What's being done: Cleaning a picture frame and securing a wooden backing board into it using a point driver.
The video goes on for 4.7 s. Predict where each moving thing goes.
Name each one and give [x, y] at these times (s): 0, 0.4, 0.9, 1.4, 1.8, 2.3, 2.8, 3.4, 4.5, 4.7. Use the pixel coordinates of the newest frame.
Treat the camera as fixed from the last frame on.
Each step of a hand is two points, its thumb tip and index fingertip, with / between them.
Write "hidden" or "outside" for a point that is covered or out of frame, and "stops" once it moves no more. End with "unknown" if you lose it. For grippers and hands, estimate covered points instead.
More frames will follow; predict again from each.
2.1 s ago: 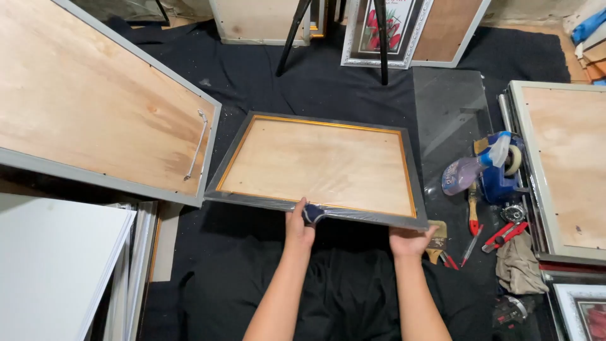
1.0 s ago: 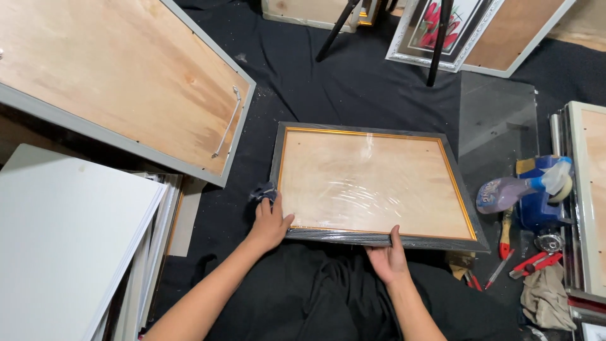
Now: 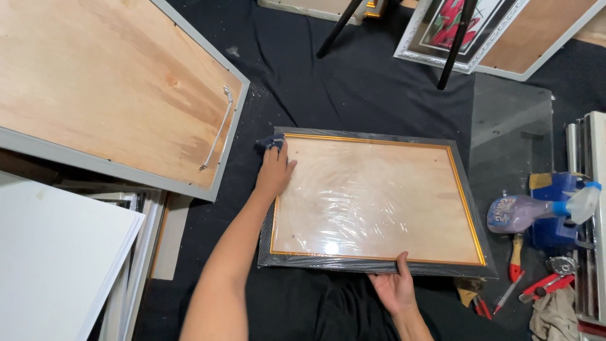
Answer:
grey picture frame with gold trim and plywood backing: [372, 197] [374, 199] [371, 196] [373, 198] [386, 207] [386, 234] [393, 256] [377, 203] [362, 185] [358, 185]
navy blue cloth: [269, 143] [259, 173] [283, 176] [265, 244] [257, 274] hidden hidden hidden [274, 180] [276, 178]
left hand: [295, 162]/[285, 143] [277, 196]/[263, 183] [279, 145]/[271, 143] [266, 221]/[262, 233] [283, 251]/[265, 252] [250, 244]/[242, 213] [264, 248]/[260, 240] [268, 215]/[244, 189] [285, 144]/[262, 142] [288, 145]/[267, 142]
right hand: [406, 252]/[382, 242] [406, 252]/[382, 243] [402, 251]/[377, 241] [402, 251]/[377, 242] [420, 248]/[398, 237] [421, 255]/[403, 250] [465, 273]/[408, 270] [465, 221]/[503, 197] [446, 204]/[466, 206] [442, 203]/[458, 205]

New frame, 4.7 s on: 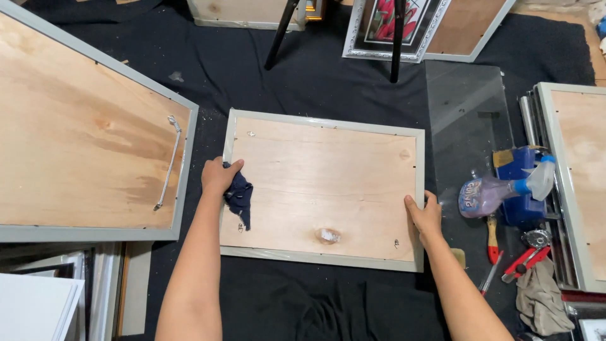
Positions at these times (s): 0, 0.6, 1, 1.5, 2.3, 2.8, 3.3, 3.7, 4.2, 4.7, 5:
grey picture frame with gold trim and plywood backing: [324, 189] [320, 191] [318, 192] [321, 192] [323, 191] [322, 192] [325, 191] [324, 235] [326, 191] [321, 193] [315, 192]
navy blue cloth: [239, 197] [224, 198] [212, 272] [230, 269] [237, 261] [237, 264] [217, 255] [315, 295] [372, 241] [360, 253] [351, 261]
left hand: [243, 161]/[224, 162] [203, 178]/[208, 170] [195, 249]/[199, 238] [218, 248]/[215, 237] [219, 236]/[220, 227] [220, 238]/[220, 232] [193, 241]/[183, 234] [274, 274]/[296, 248] [222, 238]/[221, 222] [223, 229]/[232, 228] [221, 235]/[226, 232]
right hand: [408, 194]/[425, 192] [414, 199]/[424, 192] [410, 238]/[414, 234] [397, 250]/[420, 243] [402, 249]/[421, 243] [403, 248]/[423, 239] [408, 253]/[425, 242] [318, 274]/[314, 245] [380, 241]/[393, 230] [303, 278]/[309, 277] [248, 247]/[235, 222]

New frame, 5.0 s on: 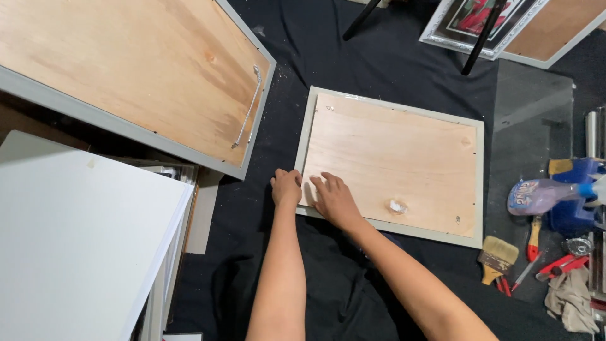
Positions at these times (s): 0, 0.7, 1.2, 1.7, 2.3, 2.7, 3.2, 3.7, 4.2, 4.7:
navy blue cloth: [405, 238] [388, 252] stops
left hand: [292, 188]/[299, 186] [293, 182]/[287, 176] [291, 178]/[287, 173] [296, 175]/[289, 175] [316, 204]/[295, 172] [314, 195]/[296, 168] [308, 196]/[296, 172] [311, 171]/[295, 159] [330, 114]/[323, 94] [327, 105]/[330, 97]
right hand: [316, 204]/[312, 177] [304, 196]/[296, 176] [302, 205]/[299, 180] [483, 247]/[489, 241] [442, 237]/[460, 218] [443, 234]/[458, 217] [445, 236]/[467, 219] [450, 228]/[470, 220] [392, 171]/[398, 160] [381, 165]/[394, 154]

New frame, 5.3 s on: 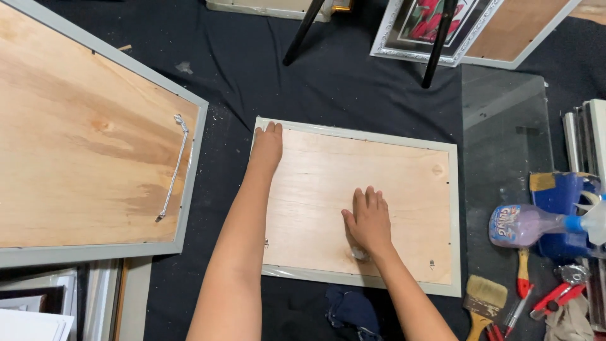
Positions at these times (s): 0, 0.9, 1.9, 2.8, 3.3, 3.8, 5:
wide paintbrush with red-tipped wooden handle: [482, 307] [482, 307] [444, 277] [247, 273] [466, 288] [308, 268] [347, 250]
left hand: [274, 139]/[278, 126] [269, 257]/[251, 237] [266, 244]/[244, 233] [211, 251]/[228, 240] [231, 243]/[236, 240] [231, 239]/[239, 235] [279, 263]/[274, 256]
right hand: [342, 209]/[358, 191] [466, 295]/[477, 316] [428, 285]/[438, 273] [260, 258]/[263, 263] [483, 270]/[485, 273] [304, 265]/[313, 262] [344, 244]/[351, 247]

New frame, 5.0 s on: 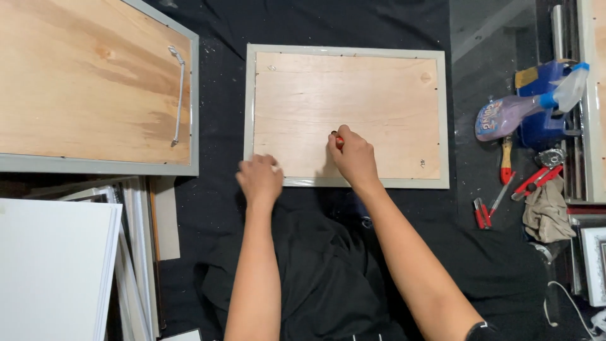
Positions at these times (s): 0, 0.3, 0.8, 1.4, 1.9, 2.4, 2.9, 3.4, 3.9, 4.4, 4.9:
wide paintbrush with red-tipped wooden handle: [336, 142] [348, 149] [459, 164] [366, 157] [266, 158] [466, 129] [241, 131] [393, 117] [372, 93] [276, 87] [458, 87]
left hand: [280, 173]/[274, 169] [307, 229]/[299, 221] [303, 213]/[304, 213] [287, 207]/[284, 207] [312, 238]/[303, 234] [262, 158]/[250, 150] [237, 144]/[241, 149] [249, 141]/[248, 145] [260, 148]/[237, 146] [242, 147]/[234, 140] [249, 152]/[235, 143]
right hand: [333, 139]/[341, 143] [351, 139]/[356, 140] [475, 158]/[476, 160] [366, 152]/[375, 155] [279, 144]/[279, 143] [464, 123]/[469, 126] [249, 118]/[253, 124] [419, 99]/[419, 104] [374, 84]/[381, 88] [294, 69]/[295, 73] [466, 71]/[472, 78]

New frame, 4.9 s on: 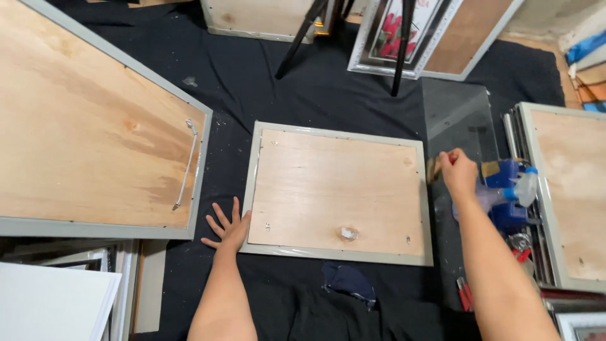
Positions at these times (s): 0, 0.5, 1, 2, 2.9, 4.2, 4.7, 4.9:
wide paintbrush with red-tipped wooden handle: [437, 166] [307, 137] [325, 140] [263, 128] [410, 153] [261, 199] [293, 165] [288, 238]
left hand: [247, 210]/[234, 199] [252, 204]/[239, 194] [251, 213]/[237, 202] [245, 209]/[230, 200] [246, 208]/[231, 199] [237, 202]/[228, 198] [256, 210]/[231, 195] [254, 211]/[230, 196]
right hand: [442, 154]/[448, 159] [312, 125]/[317, 129] [345, 127]/[346, 130] [269, 118]/[272, 123] [412, 139]/[419, 144] [266, 189]/[267, 187] [295, 180]/[299, 173] [303, 249]/[301, 240]

